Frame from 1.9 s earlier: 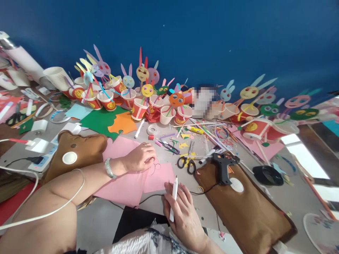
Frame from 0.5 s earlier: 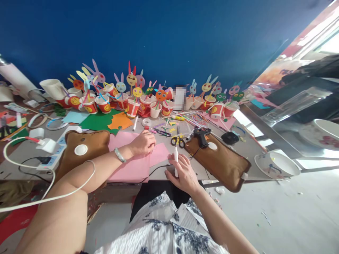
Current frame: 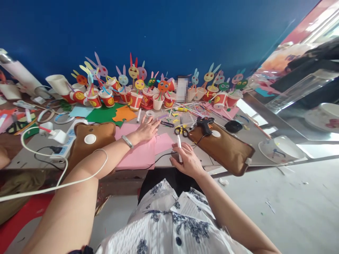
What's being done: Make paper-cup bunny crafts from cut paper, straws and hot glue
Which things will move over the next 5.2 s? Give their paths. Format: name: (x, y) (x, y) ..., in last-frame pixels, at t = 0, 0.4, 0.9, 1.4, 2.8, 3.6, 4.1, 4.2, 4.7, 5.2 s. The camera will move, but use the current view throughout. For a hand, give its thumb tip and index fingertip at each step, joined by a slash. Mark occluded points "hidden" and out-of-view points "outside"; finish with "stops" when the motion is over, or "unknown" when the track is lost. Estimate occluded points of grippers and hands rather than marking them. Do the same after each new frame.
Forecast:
white marker pen: (180, 148) (178, 147) (167, 116) (167, 120) (167, 125) (167, 125) (181, 115) (188, 111) hidden hidden
pink marker cap: hidden hidden (159, 122) (155, 118) (157, 120) (157, 121) (177, 105) (185, 104) hidden hidden
left hand: (156, 128)/(161, 121) (155, 127)/(157, 130) (158, 124)/(158, 125) (154, 114)/(153, 118) (159, 116)/(155, 121) (158, 116)/(156, 122) (157, 119)/(156, 120) (158, 122)/(157, 123) (159, 125)/(157, 125) (158, 126)/(158, 126)
right hand: (172, 157)/(172, 152) (172, 157)/(170, 151) (164, 129)/(158, 123) (168, 130)/(162, 123) (166, 130)/(163, 126) (165, 129)/(162, 127) (180, 119)/(175, 118) (186, 115)/(182, 113) (179, 119)/(179, 115) (168, 124)/(166, 124)

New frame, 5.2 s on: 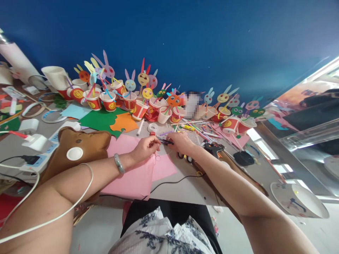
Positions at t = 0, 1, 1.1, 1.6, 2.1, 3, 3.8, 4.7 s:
yellow paper scrap: hidden hidden hidden hidden (179, 140) (173, 138) (164, 146) (165, 148)
right hand: (171, 143)/(169, 141) (182, 144)/(184, 146) (181, 145)/(182, 147) (186, 145)/(186, 148) (186, 146)/(185, 149) (176, 135)/(178, 137) (165, 146)/(169, 148) (166, 144)/(169, 149)

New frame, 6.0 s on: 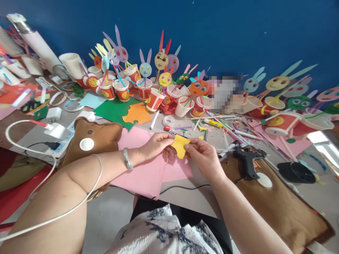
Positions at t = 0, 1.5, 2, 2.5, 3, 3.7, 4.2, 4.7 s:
yellow paper scrap: (180, 146) (181, 148) (182, 150) (183, 150) (182, 150) (182, 156) (180, 154) (182, 146)
left hand: (178, 139)/(175, 143) (182, 144)/(175, 146) (183, 144)/(176, 148) (184, 143)/(176, 149) (184, 144)/(176, 149) (185, 151)/(175, 154) (182, 147)/(174, 150) (181, 141)/(174, 145)
right hand: (183, 144)/(185, 144) (189, 144)/(181, 141) (182, 145)/(185, 153) (183, 145)/(188, 154) (183, 145)/(187, 154) (179, 148)/(181, 154) (182, 148)/(184, 154) (182, 146)/(186, 151)

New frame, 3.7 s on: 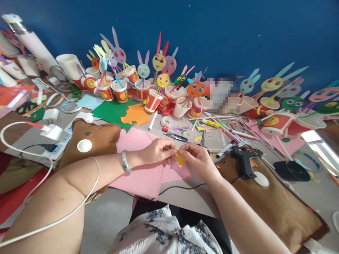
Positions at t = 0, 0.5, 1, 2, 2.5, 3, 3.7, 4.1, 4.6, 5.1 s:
yellow paper scrap: (180, 157) (179, 154) (180, 146) (179, 150) (178, 149) (179, 151) (181, 155) (179, 150) (179, 153) (178, 153)
left hand: (183, 152)/(173, 155) (180, 148)/(173, 151) (179, 142)/(172, 146) (181, 143)/(174, 148) (182, 146)/(174, 151) (183, 150)/(174, 154) (184, 152)/(174, 156) (183, 147)/(174, 153) stops

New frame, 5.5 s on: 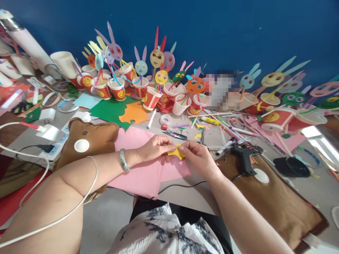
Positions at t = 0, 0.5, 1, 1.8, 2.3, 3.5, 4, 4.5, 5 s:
yellow paper scrap: (177, 152) (176, 156) (180, 148) (179, 152) (179, 147) (179, 144) stops
left hand: (182, 147)/(172, 152) (183, 150)/(172, 155) (182, 148)/(173, 153) (180, 148)/(174, 150) (177, 144)/(172, 146) (179, 140)/(172, 145) (178, 136)/(173, 144) (179, 143)/(173, 148) (178, 144)/(172, 149)
right hand: (178, 145)/(181, 152) (177, 149)/(179, 154) (183, 142)/(186, 148) (181, 143)/(181, 152) (174, 151)/(174, 153) (174, 151)/(180, 155) (174, 151)/(182, 156) (170, 151)/(175, 158) (174, 150)/(177, 156)

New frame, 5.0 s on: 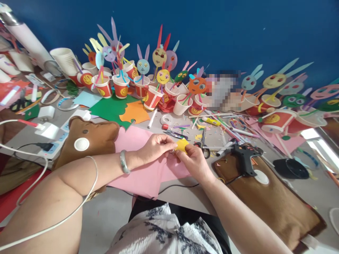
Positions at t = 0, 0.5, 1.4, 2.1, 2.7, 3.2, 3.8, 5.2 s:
black and yellow scissors: (202, 147) (202, 147) (202, 147) (200, 146) (195, 154) (194, 155) (192, 158) (202, 178)
left hand: (179, 144)/(173, 149) (178, 138)/(171, 143) (181, 143)/(174, 144) (178, 143)/(168, 144) (179, 144)/(170, 143) (177, 144)/(171, 143) (179, 146)/(172, 144) (177, 142)/(169, 142)
right hand: (175, 150)/(177, 156) (178, 151)/(181, 154) (174, 146)/(180, 153) (198, 149)/(204, 154) (196, 158)/(203, 165) (196, 162)/(203, 165) (195, 162)/(201, 167) (189, 184)/(189, 177)

